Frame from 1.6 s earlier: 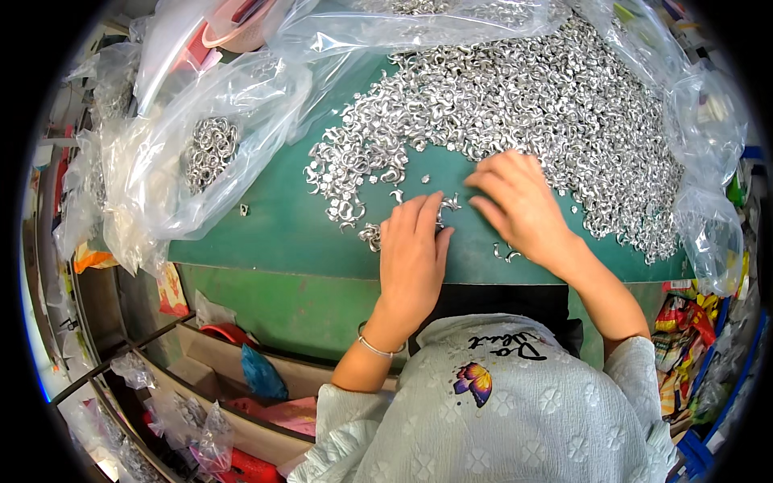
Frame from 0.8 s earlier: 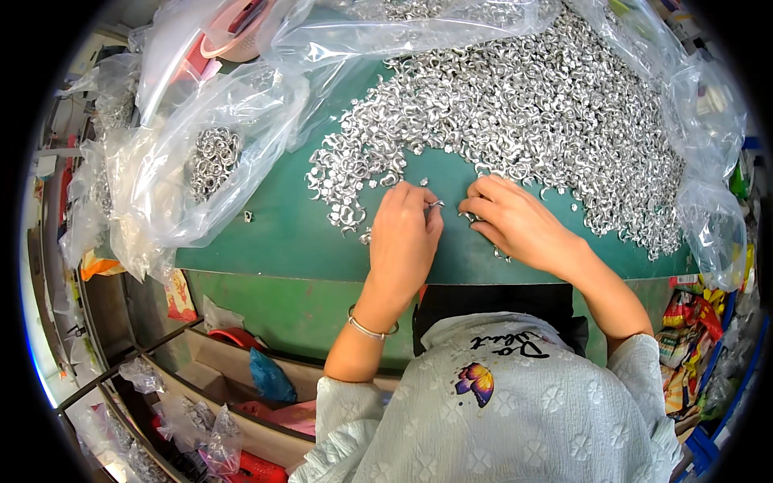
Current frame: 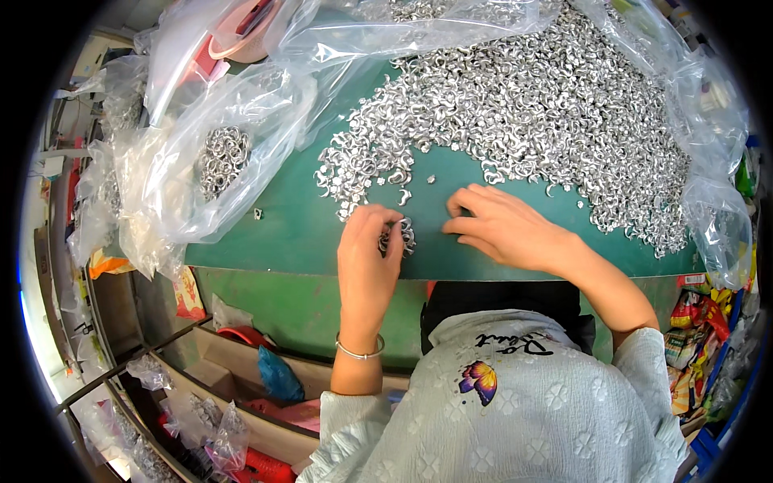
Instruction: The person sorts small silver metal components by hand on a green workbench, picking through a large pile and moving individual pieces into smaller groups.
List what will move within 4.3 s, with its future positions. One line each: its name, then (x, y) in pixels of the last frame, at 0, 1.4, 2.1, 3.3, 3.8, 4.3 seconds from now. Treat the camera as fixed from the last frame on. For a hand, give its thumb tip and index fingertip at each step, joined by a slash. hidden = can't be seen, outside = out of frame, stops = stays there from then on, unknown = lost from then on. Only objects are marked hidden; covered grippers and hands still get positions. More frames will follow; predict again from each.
left hand: (397, 228)/(397, 217) (348, 209)/(342, 202) (384, 242)/(378, 222) (359, 229)/(363, 209) (375, 232)/(380, 206) (388, 230)/(398, 203)
right hand: (466, 244)/(452, 229) (371, 179)/(352, 164) (398, 216)/(393, 208) (424, 178)/(420, 169) (426, 205)/(424, 195) (457, 208)/(459, 199)

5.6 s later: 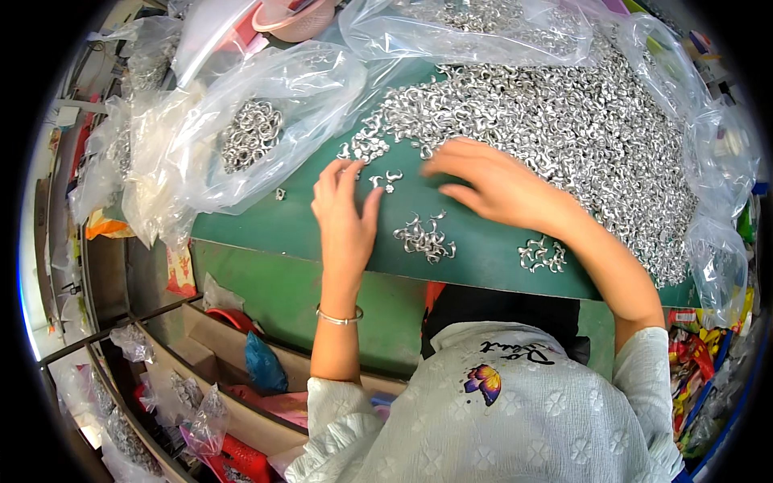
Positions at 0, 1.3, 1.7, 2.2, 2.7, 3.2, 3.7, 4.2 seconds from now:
left hand: (373, 190)/(362, 163) (355, 186)/(352, 177) (401, 194)/(402, 186) (423, 216)/(422, 199) (406, 200)/(404, 180) (364, 186)/(361, 175) (367, 193)/(364, 176) (368, 208)/(367, 197)
right hand: (448, 194)/(431, 173) (380, 163)/(375, 155) (456, 184)/(452, 179) (471, 175)/(474, 171) (461, 189)/(458, 176) (472, 205)/(476, 200) (460, 171)/(455, 164) (492, 200)/(487, 189)

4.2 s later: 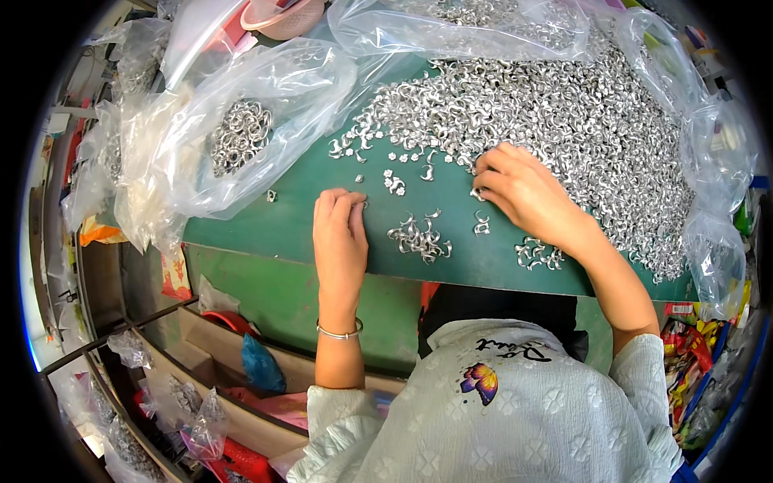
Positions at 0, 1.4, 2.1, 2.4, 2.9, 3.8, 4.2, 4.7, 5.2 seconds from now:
small bunch of silver metal parts: (420, 238) (420, 238) (420, 238) (420, 238) (414, 226) (403, 225) (344, 207) (321, 208) (321, 208)
left hand: (361, 206)/(359, 195) (371, 221)/(377, 196) (388, 197)/(389, 176) (397, 210)/(400, 190) (452, 252)/(457, 233) (424, 236)/(424, 219) (360, 206)/(346, 192) (470, 293)/(476, 294) (446, 197)/(459, 179)
right hand: (488, 197)/(482, 186) (456, 186)/(448, 170) (475, 185)/(471, 179) (481, 226)/(475, 211) (500, 214)/(489, 191) (485, 215)/(477, 193) (492, 219)/(484, 200) (574, 253)/(572, 241) (489, 231)/(487, 193)

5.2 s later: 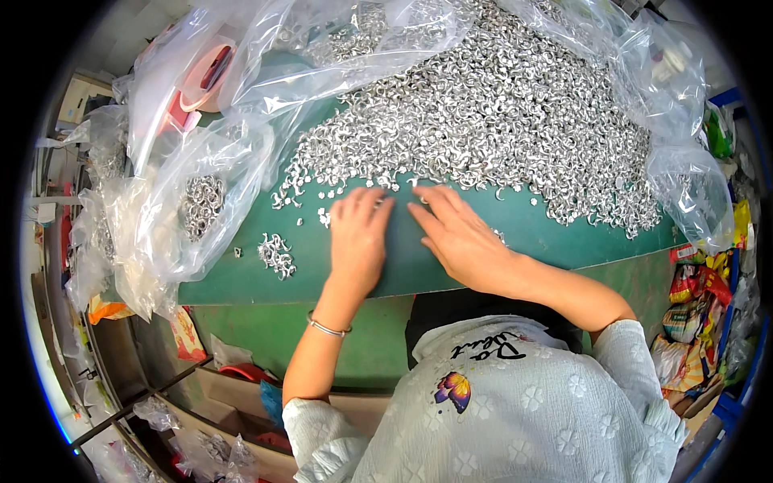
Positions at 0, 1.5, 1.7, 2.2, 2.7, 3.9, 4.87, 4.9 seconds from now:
left hand: (383, 218)/(389, 199) (382, 225)/(394, 198) (404, 227)/(411, 204) (406, 219)/(413, 194) (406, 225)/(411, 199) (429, 227)/(442, 198) (421, 224)/(430, 204) (419, 224)/(430, 202)
right hand: (430, 239)/(416, 204) (512, 179)/(509, 171) (478, 205)/(477, 196) (472, 192)/(464, 178) (481, 206)/(478, 188) (469, 195)/(471, 188) (470, 196)/(464, 181) (464, 193)/(458, 178)

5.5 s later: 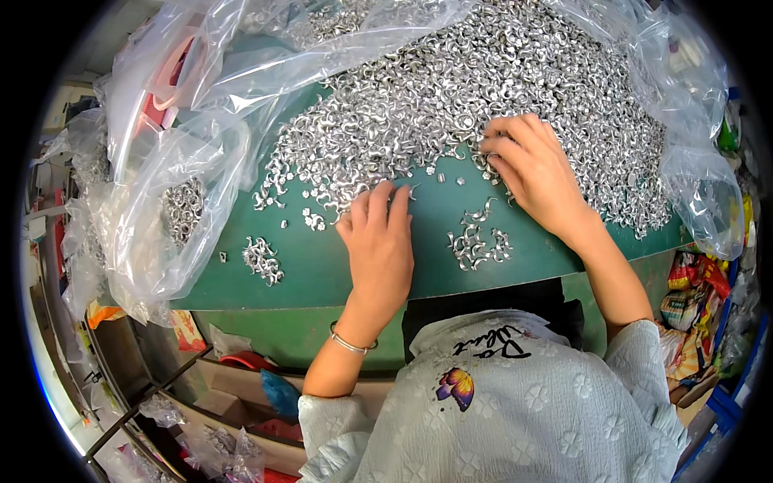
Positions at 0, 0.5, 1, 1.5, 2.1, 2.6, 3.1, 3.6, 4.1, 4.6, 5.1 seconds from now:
loose bunch of curved silver parts: (478, 242) (478, 242) (478, 242) (478, 242) (478, 242) (478, 242) (478, 242) (478, 242) (500, 248) (504, 247) (490, 244)
left hand: (401, 218)/(406, 192) (434, 235)/(438, 206) (405, 225)/(407, 216) (416, 229)/(424, 219) (455, 228)/(464, 214) (477, 224)/(494, 216) (286, 261)/(287, 244) (335, 250)/(331, 233) (491, 238)/(498, 210) (486, 240)/(496, 226) (482, 191)/(481, 182)
right hand: (493, 166)/(479, 147) (498, 200)/(492, 186) (500, 216)/(490, 207) (511, 218)/(507, 211) (509, 221)/(510, 210) (514, 210)/(523, 209) (516, 214)/(517, 203) (512, 200)/(519, 189) (532, 208)/(536, 198) (526, 203)/(532, 194) (535, 202)/(539, 193)

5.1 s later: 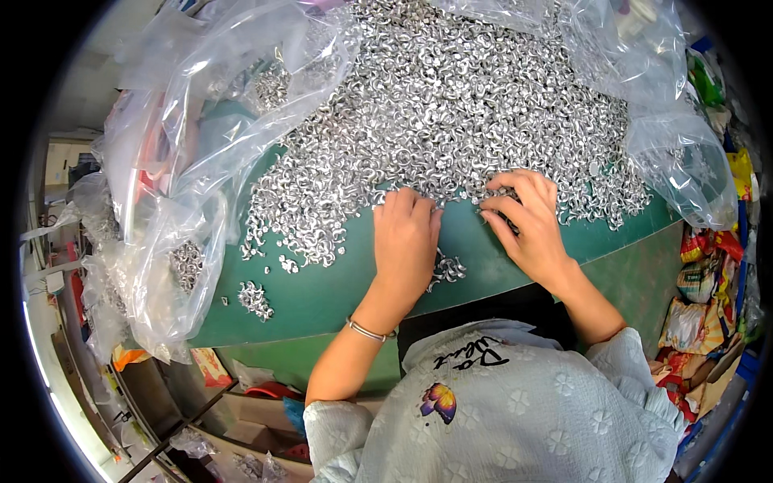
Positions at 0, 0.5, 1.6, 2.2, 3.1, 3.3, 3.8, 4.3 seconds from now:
left hand: (436, 215)/(432, 207) outside (402, 218)/(400, 197) (412, 243)/(411, 233) (418, 223)/(421, 210) (438, 224)/(450, 205) (409, 218)/(415, 200) (435, 255)/(439, 242)
right hand: (487, 217)/(488, 207) (490, 216)/(493, 209) (472, 229)/(464, 213) (471, 236)/(462, 219) (483, 232)/(483, 221) (478, 244)/(478, 231) stops

